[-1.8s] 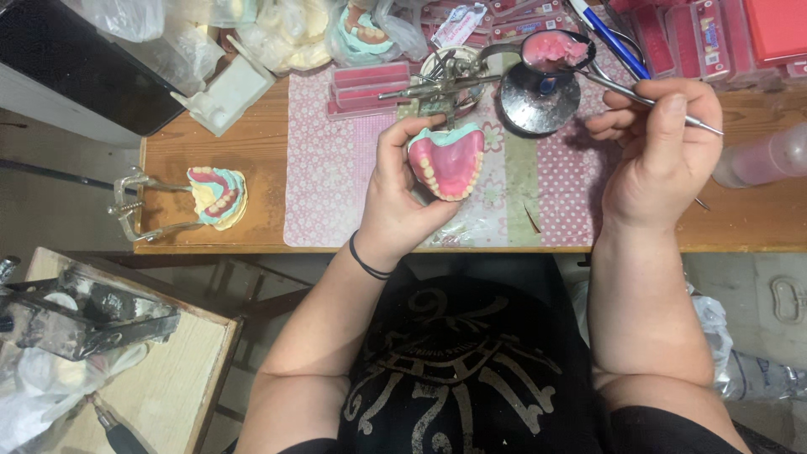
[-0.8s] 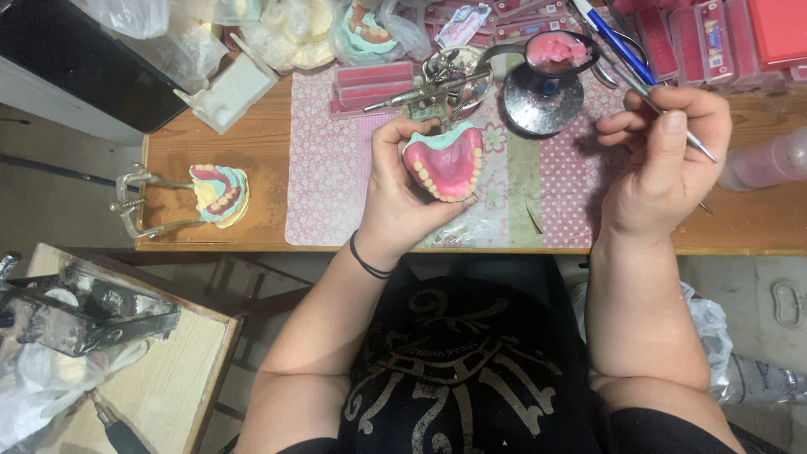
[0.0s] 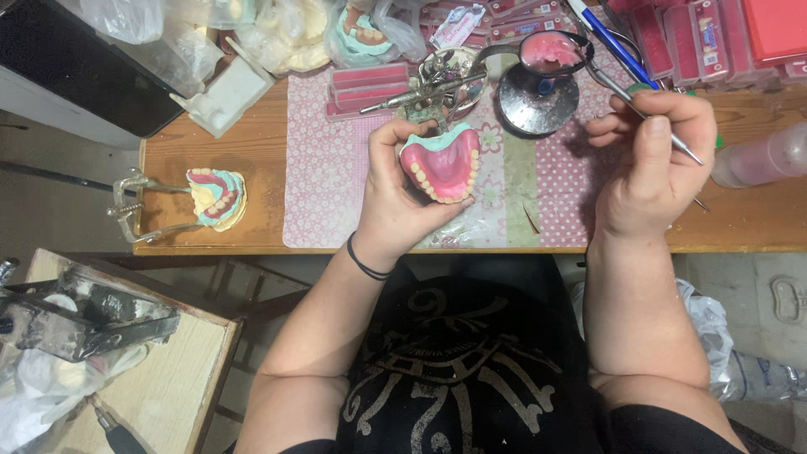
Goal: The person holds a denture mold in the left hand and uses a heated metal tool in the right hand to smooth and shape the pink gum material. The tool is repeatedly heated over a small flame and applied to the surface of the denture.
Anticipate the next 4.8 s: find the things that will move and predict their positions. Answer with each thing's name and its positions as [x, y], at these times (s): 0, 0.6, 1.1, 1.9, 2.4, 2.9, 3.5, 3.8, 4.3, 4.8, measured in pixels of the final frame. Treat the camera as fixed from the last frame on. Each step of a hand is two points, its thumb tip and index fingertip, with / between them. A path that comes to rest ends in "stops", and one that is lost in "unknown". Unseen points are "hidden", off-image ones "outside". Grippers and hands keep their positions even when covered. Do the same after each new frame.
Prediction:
upper denture mold with metal hinge: [441, 161] [440, 162] [446, 159] [453, 158] [458, 157] [464, 161] stops
metal wax spatula: [641, 108] [642, 121] [631, 129] [596, 122] [597, 126] [603, 136] [513, 192] [512, 195] [517, 201] [512, 205]
left hand: [468, 199]/[416, 133] [465, 203]/[419, 122] [463, 196]/[422, 121] [460, 198]/[437, 127] [464, 196]/[442, 127] [471, 200]/[447, 134] stops
right hand: [656, 116]/[646, 105] [660, 136]/[642, 113] [635, 139]/[635, 125] [606, 121]/[596, 111] [610, 123]/[597, 112] [614, 128]/[599, 127] [522, 211]/[501, 190] [518, 214]/[500, 193] [520, 219]/[502, 198] [522, 225]/[503, 203]

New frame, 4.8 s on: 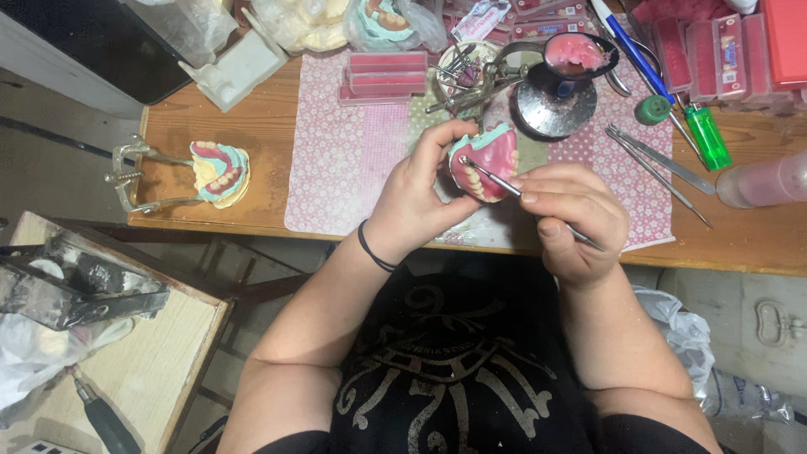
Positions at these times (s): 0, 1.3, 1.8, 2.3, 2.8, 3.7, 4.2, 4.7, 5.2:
upper denture mold with metal hinge: [484, 160] [490, 172] [489, 173] [484, 170] [463, 155] [455, 148] [456, 151] [461, 156] [462, 159]
metal wax spatula: [531, 203] [551, 194] [553, 193] [551, 201] [613, 156] [675, 106] [658, 109] [600, 168] [548, 175]
left hand: [479, 200]/[470, 130] [474, 206]/[486, 135] [476, 207]/[483, 134] [481, 209]/[466, 132] [477, 190]/[452, 114] [479, 190]/[438, 101] [474, 185]/[442, 106] [469, 185]/[455, 108] [467, 190]/[455, 113]
right hand: [540, 224]/[520, 201] [559, 209]/[543, 196] [569, 207]/[550, 193] [568, 214]/[547, 199] [631, 163]/[621, 151] [695, 100]/[683, 98] [681, 102]/[662, 99] [606, 166]/[588, 158] [559, 187]/[546, 176]

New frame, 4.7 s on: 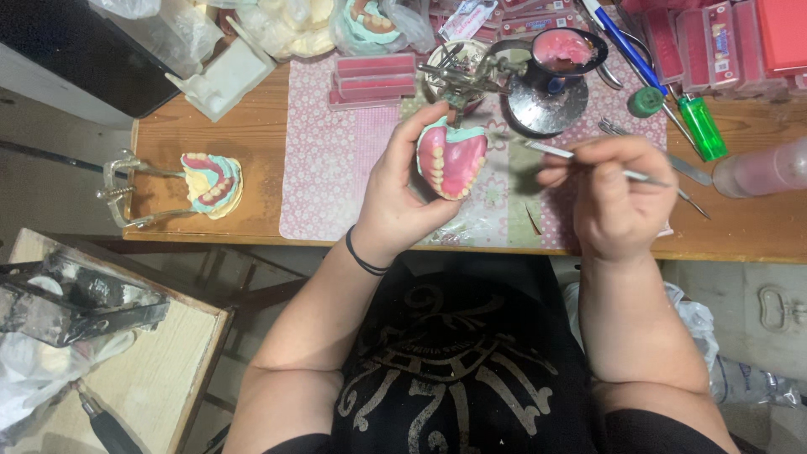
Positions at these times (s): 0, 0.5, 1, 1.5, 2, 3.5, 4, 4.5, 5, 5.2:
metal wax spatula: [593, 164] [540, 172] [650, 104] [637, 112] [541, 173] [612, 142] [550, 167] [556, 172] [642, 100] [638, 101]
right hand: [599, 162]/[580, 154] [552, 184]/[539, 173] [675, 100]/[654, 96] [661, 111]/[639, 103] [554, 183]/[540, 172] [629, 142]/[608, 139] [562, 175]/[550, 164] [568, 181]/[557, 169] [671, 99]/[655, 98] [664, 96]/[647, 92]

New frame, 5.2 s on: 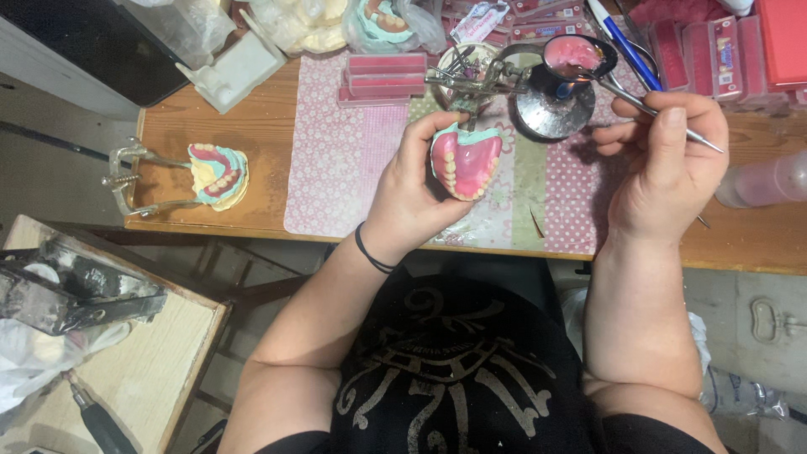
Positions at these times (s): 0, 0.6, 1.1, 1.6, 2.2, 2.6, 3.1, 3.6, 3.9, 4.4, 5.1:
metal wax spatula: [648, 110] [544, 185] [554, 182] [643, 113] [594, 171] [551, 191] [559, 192] [652, 115] [645, 113] [553, 196] [529, 209]
left hand: [472, 192]/[453, 120] [474, 188]/[450, 121] [475, 190]/[453, 121] [486, 205]/[439, 129] [479, 194]/[443, 139] [466, 195]/[442, 145] [466, 194]/[440, 136] [470, 192]/[445, 132] [470, 189]/[453, 125] [480, 188]/[452, 117] [478, 188]/[445, 114]
right hand: [674, 105]/[656, 101] [556, 196]/[542, 186] [569, 193]/[556, 181] [668, 113]/[654, 107] [610, 181]/[596, 171] [560, 208]/[546, 193] [572, 207]/[559, 193] [677, 115]/[663, 110] [665, 109]/[650, 106] [570, 209]/[550, 197] [539, 230]/[523, 213]

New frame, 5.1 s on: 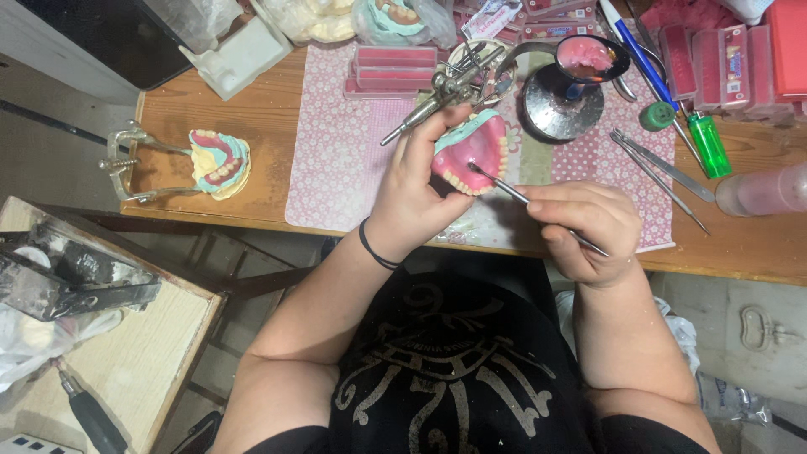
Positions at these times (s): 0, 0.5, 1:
metal wax spatula: [538, 209] [531, 214] [665, 118]
right hand: [549, 231]/[532, 213] [541, 244]/[527, 219] [692, 116]/[672, 111]

